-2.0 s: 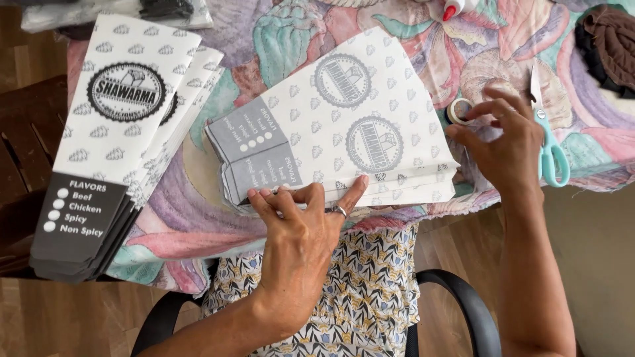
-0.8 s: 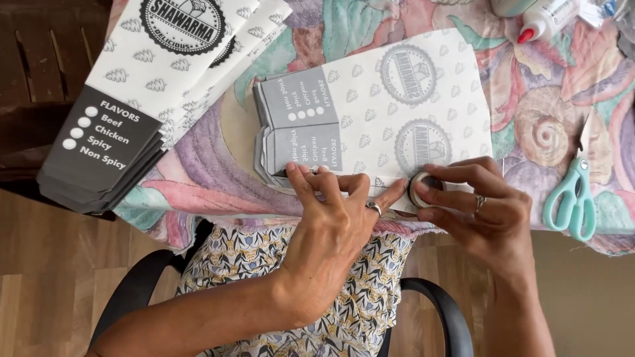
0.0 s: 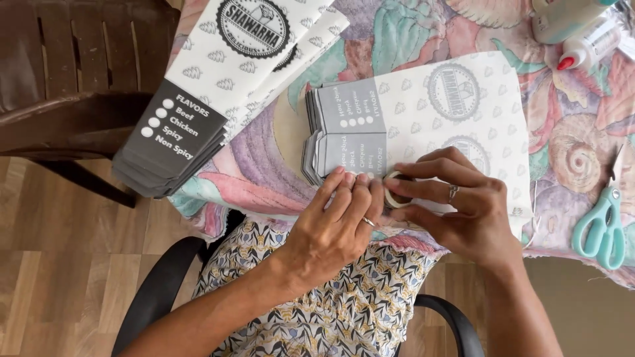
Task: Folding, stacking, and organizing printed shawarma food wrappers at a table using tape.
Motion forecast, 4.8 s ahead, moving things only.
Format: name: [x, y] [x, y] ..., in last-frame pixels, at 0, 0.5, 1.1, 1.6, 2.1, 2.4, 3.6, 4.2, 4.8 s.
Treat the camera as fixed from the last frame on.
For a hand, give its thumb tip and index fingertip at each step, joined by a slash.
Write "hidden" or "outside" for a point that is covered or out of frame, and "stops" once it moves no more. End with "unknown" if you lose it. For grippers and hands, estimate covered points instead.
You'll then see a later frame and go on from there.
small round tape roll: [398, 188] [386, 185] hidden hidden [289, 161] [274, 151] stops
printed shawarma wrapper: [422, 139] [419, 147] [426, 141] [428, 142] [425, 146] [423, 140] [468, 64] [422, 143] [423, 156]
left hand: [370, 189]/[377, 180] [372, 194]/[400, 182] [313, 197]/[333, 188] [368, 191]/[367, 188] [286, 168]/[305, 152] [329, 181]/[341, 168] [391, 214]/[375, 195] [398, 220]/[379, 173] [397, 213]/[370, 195]
right hand: [391, 217]/[393, 181] [393, 209]/[409, 160] [424, 205]/[422, 196] [424, 206]/[422, 198] [421, 199]/[422, 194] [423, 197]/[416, 189] [458, 159]/[477, 201] [420, 63]/[414, 58] [404, 176]/[407, 172]

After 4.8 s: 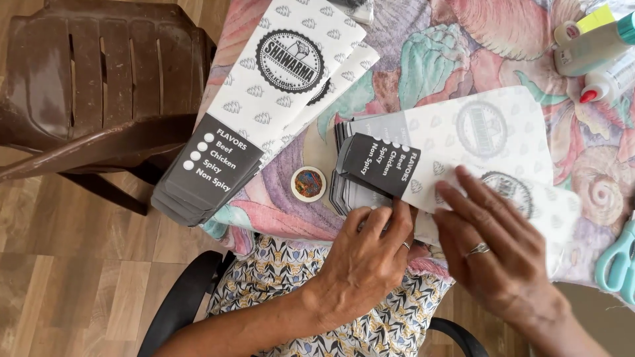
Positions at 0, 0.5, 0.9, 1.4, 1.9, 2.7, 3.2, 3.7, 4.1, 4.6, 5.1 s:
small round tape roll: [309, 183] [309, 183] [309, 183] [309, 183] [309, 183] [309, 183] [309, 183] [309, 183] [309, 183] [412, 159] [363, 144]
printed shawarma wrapper: [456, 190] [450, 189] [460, 189] [463, 192] [459, 191] [454, 184] [451, 186] [452, 181] [446, 185] [442, 201] [453, 197]
left hand: [427, 246]/[399, 225] [393, 201]/[381, 212] [368, 181]/[368, 205] [370, 180]/[372, 202] [380, 184]/[389, 190] [393, 187]/[392, 204] [404, 199]/[393, 214] [416, 212]/[419, 213] [408, 223]/[433, 210] [409, 248]/[438, 225] [395, 235]/[441, 224]
right hand: [437, 210]/[441, 208] [432, 214]/[430, 209] [466, 232]/[461, 225] [525, 257]/[523, 251] [515, 249]/[520, 239] [522, 254]/[523, 245] [514, 249]/[509, 238] [511, 241]/[489, 226] [426, 204]/[407, 184] [412, 177]/[391, 160] [378, 160]/[358, 140]

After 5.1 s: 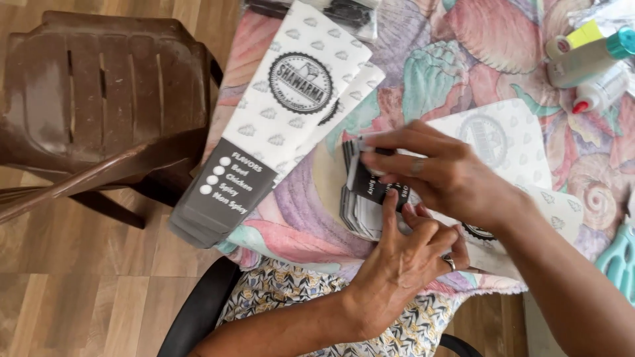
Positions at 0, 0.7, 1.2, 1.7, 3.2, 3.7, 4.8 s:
small round tape roll: [375, 161] [396, 160] [408, 159] [560, 203] [563, 208] stops
printed shawarma wrapper: [461, 210] [452, 209] [454, 207] [454, 198] [295, 115] [278, 116] [280, 131]
printed shawarma wrapper: [471, 144] [471, 144] [471, 144] [471, 144] [471, 144] [471, 144] [458, 177]
left hand: [406, 247]/[451, 237] [390, 237]/[454, 236] [383, 235]/[455, 228] [452, 289]/[449, 221] [237, 106]/[258, 116] [300, 165]/[240, 104] [420, 226]/[411, 233]
right hand: [392, 177]/[374, 159] [402, 178]/[384, 156] [425, 176]/[404, 160] [562, 217]/[565, 198] [557, 254]/[555, 237] [487, 273]/[493, 253] [490, 251]/[496, 238]

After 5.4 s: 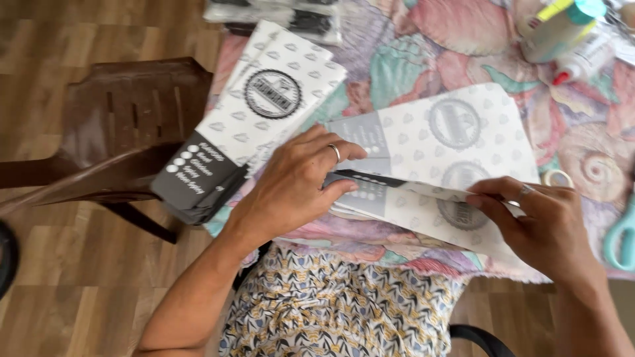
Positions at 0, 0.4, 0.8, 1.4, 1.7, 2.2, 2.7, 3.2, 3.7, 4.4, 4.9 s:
left hand: [357, 189]/[362, 155] [354, 172]/[354, 160] [347, 169]/[354, 158] [350, 172]/[351, 158] [351, 172]/[352, 158] [350, 171]/[349, 161] [342, 163]/[337, 157] [337, 161]/[334, 153] [342, 164]/[338, 156] [340, 179]/[341, 168] [315, 146]/[311, 135]
right hand: [474, 202]/[474, 194] [474, 198]/[477, 193] [475, 197]/[475, 187] [475, 200]/[476, 186] [481, 199]/[478, 186] [468, 211]/[471, 191] [510, 207]/[514, 196] [528, 207]/[540, 197] [529, 211]/[541, 200] [442, 207]/[439, 202] [442, 208]/[443, 205]

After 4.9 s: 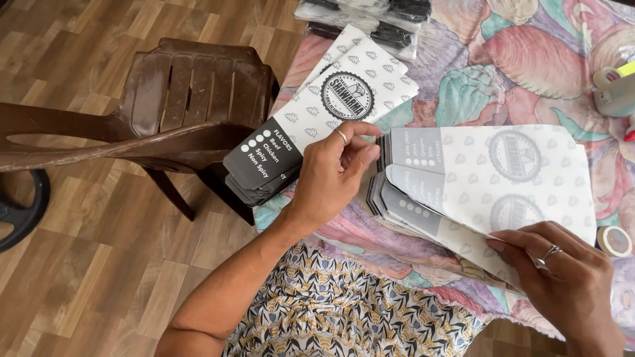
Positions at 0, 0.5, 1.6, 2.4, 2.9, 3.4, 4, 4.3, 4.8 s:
printed shawarma wrapper: [486, 183] [486, 184] [500, 191] [541, 170] [541, 168] [544, 166] [543, 165] [535, 170] [510, 175]
left hand: [383, 154]/[380, 143] [407, 155]/[385, 174] [406, 182]/[409, 152] [400, 155]/[408, 113] [400, 147]/[405, 121] [407, 147]/[411, 125] [414, 147]/[417, 102] [408, 154]/[415, 113] [469, 204]/[458, 215]

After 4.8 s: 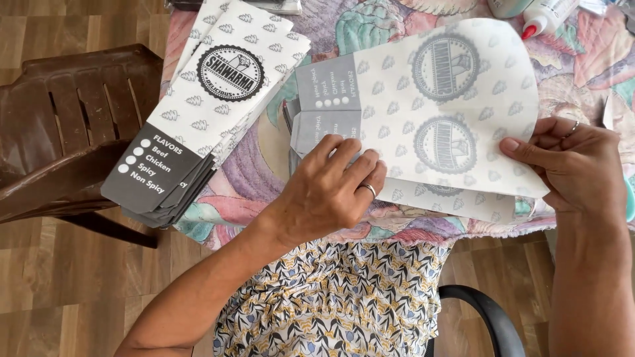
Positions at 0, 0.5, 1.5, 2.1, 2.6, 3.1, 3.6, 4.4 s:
printed shawarma wrapper: [417, 111] [409, 116] [409, 118] [410, 117] [407, 117] [403, 115] [406, 114] [410, 113]
left hand: [377, 156]/[370, 171] [370, 149]/[362, 181] [336, 148]/[328, 164] [330, 149]/[325, 167] [321, 177]/[327, 149] [329, 155]/[314, 165] [336, 167]/[319, 164] [335, 157]/[319, 160]
right hand: [507, 145]/[529, 136] [492, 142]/[493, 149] [399, 176]/[403, 169] [385, 172]/[388, 170] [382, 173]/[384, 174] [381, 173]/[382, 173] [386, 180]/[386, 174] [388, 172]/[392, 174]

